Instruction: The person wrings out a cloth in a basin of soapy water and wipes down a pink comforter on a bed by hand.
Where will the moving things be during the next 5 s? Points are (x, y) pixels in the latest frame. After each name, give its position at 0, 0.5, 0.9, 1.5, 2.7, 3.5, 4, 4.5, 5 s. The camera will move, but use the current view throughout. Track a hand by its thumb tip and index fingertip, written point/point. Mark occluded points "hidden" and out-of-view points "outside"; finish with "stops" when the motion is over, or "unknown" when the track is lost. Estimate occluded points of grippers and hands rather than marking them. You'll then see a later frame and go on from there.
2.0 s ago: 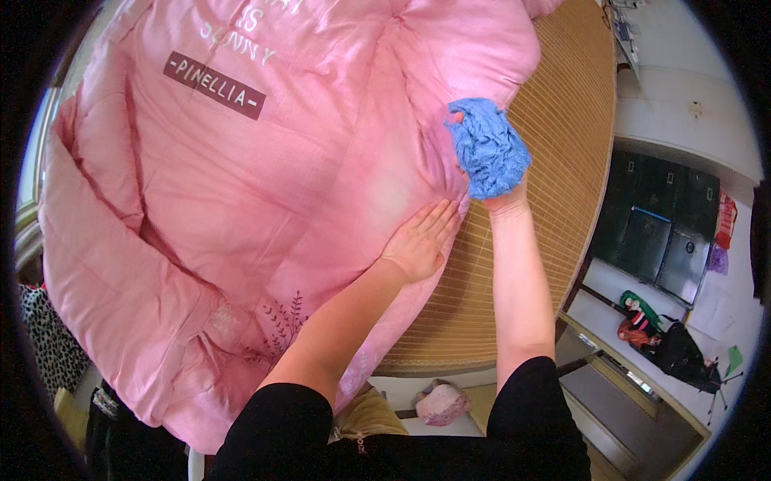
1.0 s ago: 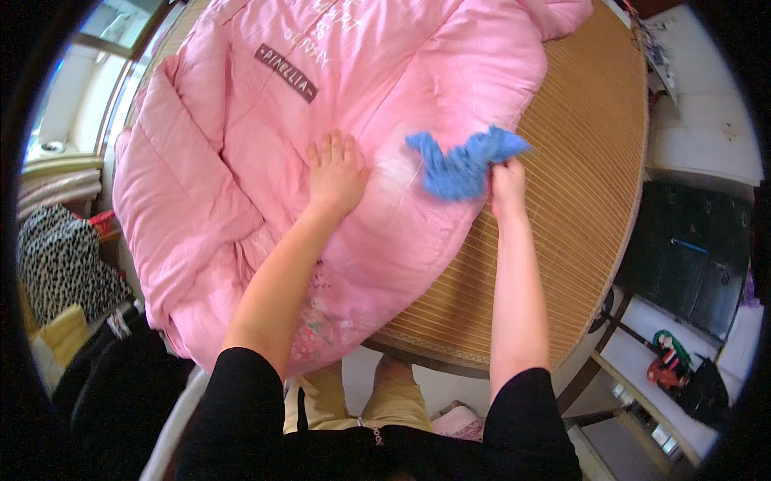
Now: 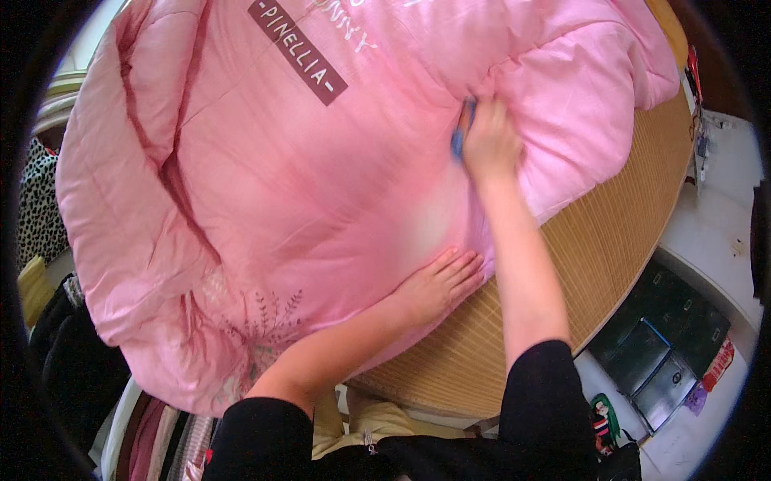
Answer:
blue cloth: (463, 130) (487, 115) (502, 180) (412, 69) (491, 328) (427, 382) (354, 277) (288, 173) (282, 184)
pink comforter: (331, 162) (331, 162) (331, 162) (331, 162) (331, 162) (319, 147) (297, 139) stops
left hand: (461, 299)/(482, 270) (462, 299)/(489, 272) (417, 253)/(433, 228) (252, 214)/(225, 180) (281, 213)/(262, 176) (277, 390)/(263, 366) (260, 254)/(253, 196) (254, 280)/(268, 231) (255, 280)/(271, 238)
right hand: (467, 111)/(481, 105) (498, 105)/(505, 97) (501, 165)/(516, 160) (407, 56)/(419, 54) (491, 326)/(492, 316) (458, 372)/(427, 359) (344, 278)/(374, 256) (304, 174)/(314, 158) (296, 185)/(307, 169)

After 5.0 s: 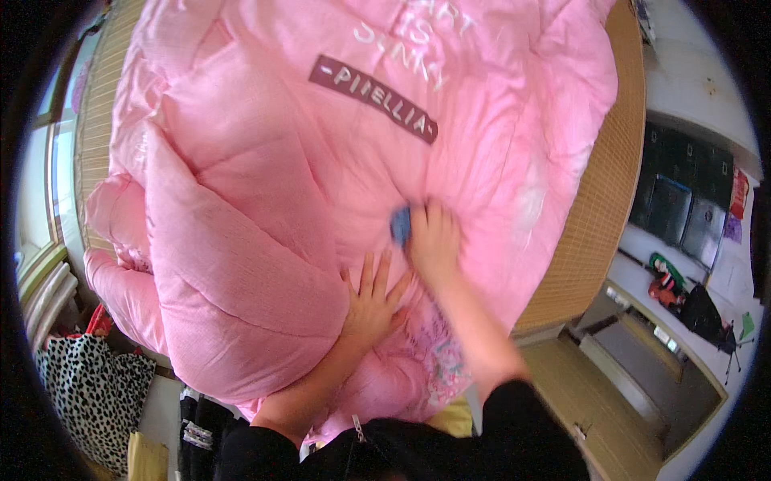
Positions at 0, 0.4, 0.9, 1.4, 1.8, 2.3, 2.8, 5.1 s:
blue cloth: (401, 225) (417, 187) (475, 173) (526, 326) (488, 324) (484, 312) (493, 385) hidden
pink comforter: (349, 186) (349, 186) (349, 186) (357, 184) (339, 197) (333, 217) (377, 147) (627, 230)
left hand: (405, 310)/(409, 271) (408, 305)/(413, 268) (403, 289)/(411, 253) (242, 343)/(196, 336) (182, 438)/(174, 439) (185, 433)/(165, 425) (420, 412)/(389, 402) unknown
right hand: (414, 220)/(417, 203) (435, 190)/(438, 163) (487, 185)/(492, 167) (530, 314)/(520, 305) (488, 310)/(489, 304) (484, 297)/(485, 295) (489, 367)/(488, 386) unknown

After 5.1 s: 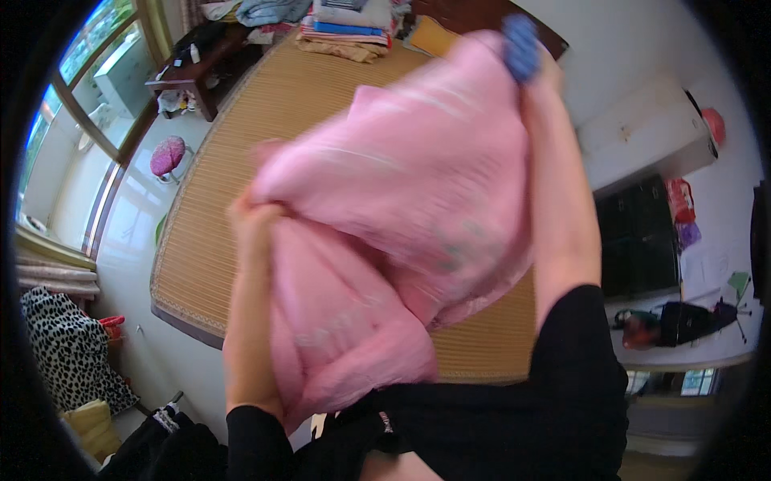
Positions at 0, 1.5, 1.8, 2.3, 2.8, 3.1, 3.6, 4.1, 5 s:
blue cloth: (520, 48) (532, 273) (452, 352) (336, 453) outside (361, 392) (311, 311) (327, 275) (361, 238)
pink comforter: (392, 216) (285, 315) (311, 298) (324, 341) (279, 440) (284, 375) (272, 334) (268, 281) (282, 231)
left hand: (280, 208)/(282, 189) (170, 432)/(165, 415) (217, 466)/(213, 449) (273, 458)/(258, 450) (210, 475)/(195, 463) outside/(186, 469) outside (130, 416)/(127, 396) (289, 233)/(277, 218)
right hand: (532, 44)/(520, 40) (534, 240)/(545, 216) (447, 342)/(454, 330) (317, 453)/(306, 432) outside (345, 383)/(330, 353) (295, 289)/(300, 286) (320, 258)/(324, 239) (367, 219)/(363, 226)

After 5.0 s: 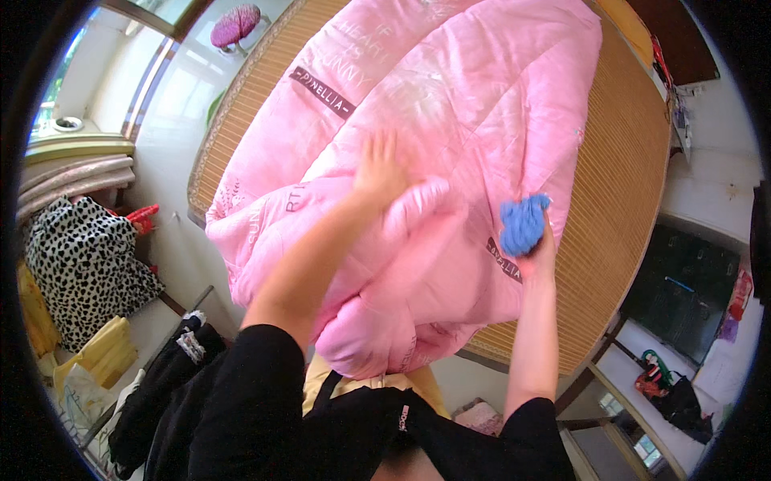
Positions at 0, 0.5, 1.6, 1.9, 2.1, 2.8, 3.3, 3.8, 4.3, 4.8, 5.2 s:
blue cloth: (523, 225) (429, 170) (317, 276) (318, 300) (281, 261) (188, 138) (240, 107) (255, 122) (241, 112) (250, 114) (256, 119)
pink comforter: (416, 168) (395, 168) (398, 173) (245, 112) stops
left hand: (422, 173)/(408, 145) (390, 147)/(398, 130) (345, 276)/(352, 241) (298, 270)/(310, 242) (245, 238)/(261, 213) (185, 122)/(192, 126) (225, 120)/(236, 118) (249, 118)/(253, 111) (248, 103)/(250, 110) (252, 114)/(253, 116) (255, 112)/(255, 114)
right hand: (539, 204)/(531, 211) (426, 177)/(436, 157) (328, 263)/(322, 247) (335, 293)/(328, 283) (293, 263)/(295, 251) (201, 147)/(201, 130) (247, 138)/(254, 130) (264, 125)/(271, 117) (231, 114)/(240, 106) (251, 108)/(254, 113) (263, 124)/(270, 118)

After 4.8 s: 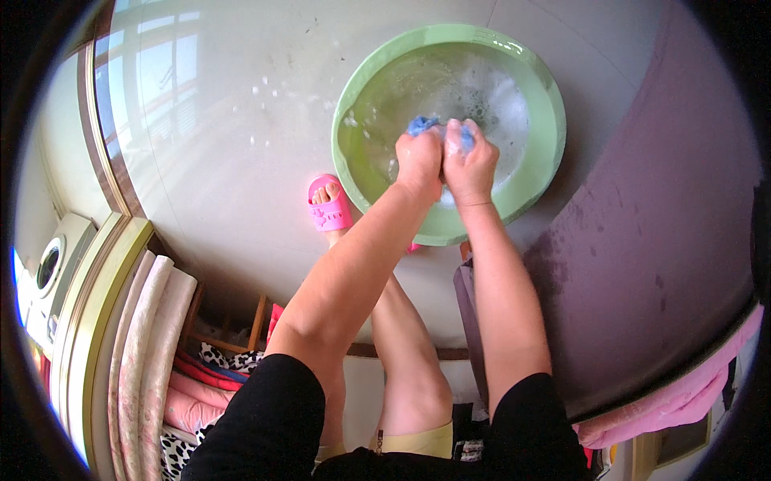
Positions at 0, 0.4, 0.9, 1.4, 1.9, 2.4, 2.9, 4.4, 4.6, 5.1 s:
blue cloth: (434, 129) (415, 112) (440, 124) (427, 145) (430, 119) (446, 114) (429, 141) (460, 256) (487, 328) (466, 262)
left hand: (442, 129)/(438, 129) (411, 101)/(396, 96) (412, 104)/(416, 110) (433, 121)/(427, 120) (416, 105)/(409, 116) (413, 113)/(400, 104) (444, 137)/(446, 146) (467, 268)/(483, 264) (487, 345)/(514, 307) (475, 276)/(465, 267)
right hand: (444, 121)/(452, 127) (443, 124)/(451, 104) (432, 131)/(449, 123) (404, 165)/(431, 151) (448, 106)/(465, 117) (444, 125)/(446, 105) (422, 210)/(418, 172) (497, 228)/(453, 186) (528, 287)/(526, 274) (477, 206)/(481, 230)

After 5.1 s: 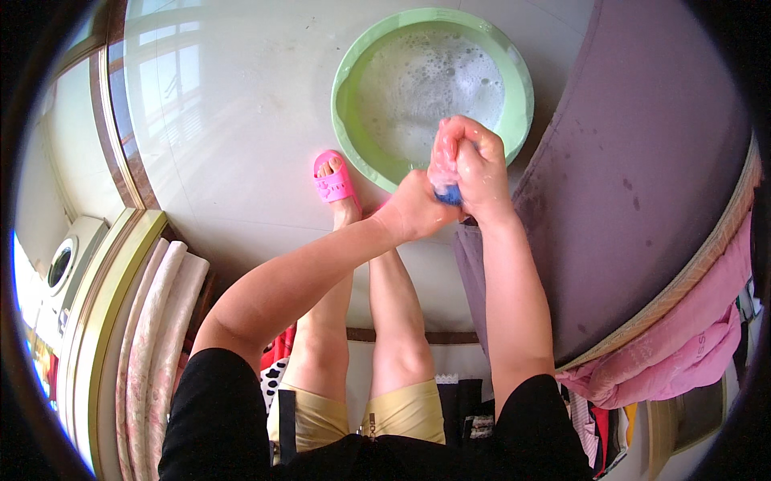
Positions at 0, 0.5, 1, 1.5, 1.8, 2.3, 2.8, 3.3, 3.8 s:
blue cloth: (448, 192) (444, 164) outside (477, 399) (458, 374) outside hidden hidden outside
left hand: (460, 211)/(451, 204) (439, 179)/(428, 159) outside (489, 373)/(467, 338) (444, 385)/(431, 351) (173, 465)/(187, 461) unknown
right hand: (449, 139)/(452, 154) (464, 136)/(459, 126) outside (571, 418)/(533, 443) (550, 362)/(566, 292) unknown

